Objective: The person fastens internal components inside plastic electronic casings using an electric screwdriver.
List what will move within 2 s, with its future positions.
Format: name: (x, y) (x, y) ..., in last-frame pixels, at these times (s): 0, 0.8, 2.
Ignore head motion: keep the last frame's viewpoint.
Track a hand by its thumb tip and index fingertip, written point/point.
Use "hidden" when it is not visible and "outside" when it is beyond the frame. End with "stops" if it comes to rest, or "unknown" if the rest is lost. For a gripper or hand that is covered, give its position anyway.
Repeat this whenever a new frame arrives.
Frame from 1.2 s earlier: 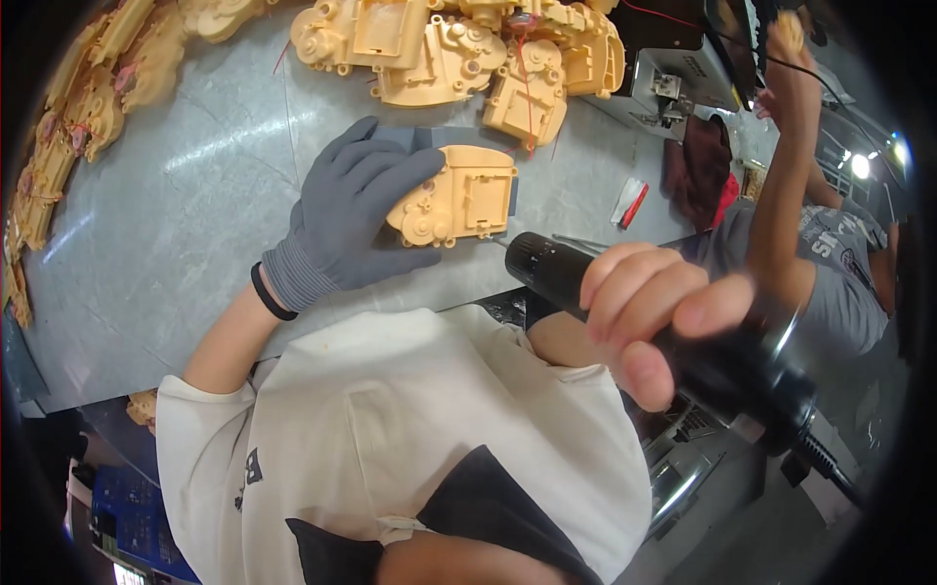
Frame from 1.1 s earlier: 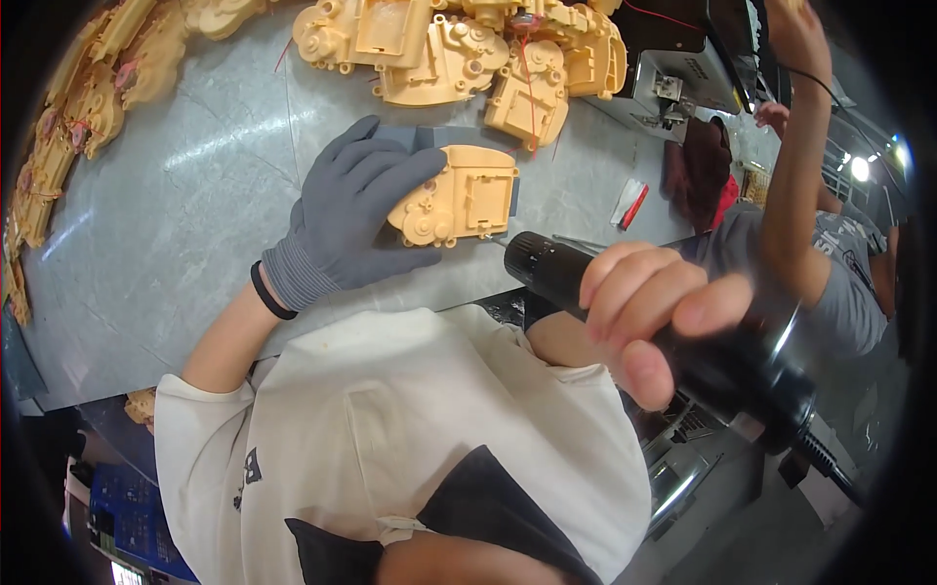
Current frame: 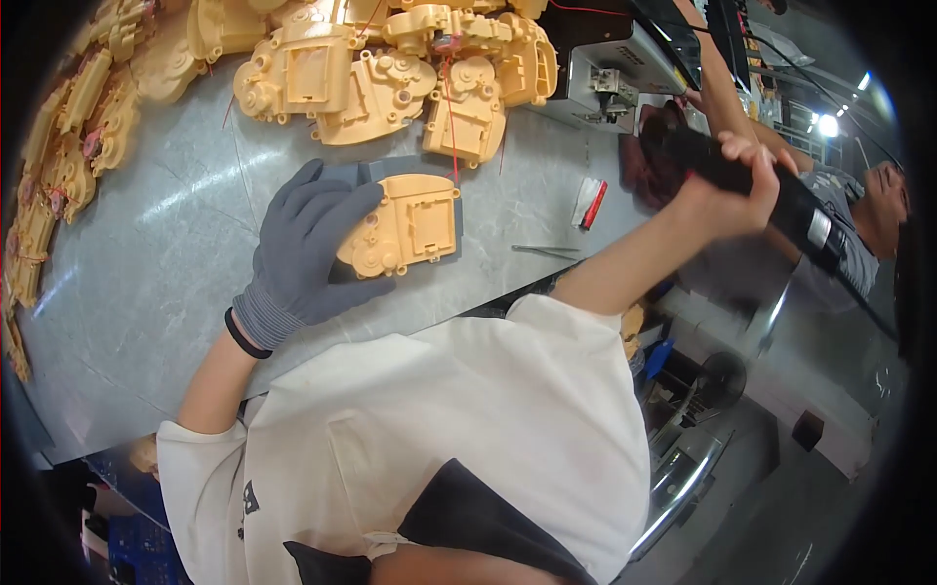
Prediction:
black electric screwdriver: (754, 184) (664, 234) (688, 278)
left hand: (382, 273)/(378, 186) (379, 271)/(376, 185) (500, 347)/(530, 302)
right hand: (758, 152)/(775, 141) (655, 208)/(674, 193) (702, 271)/(729, 240)

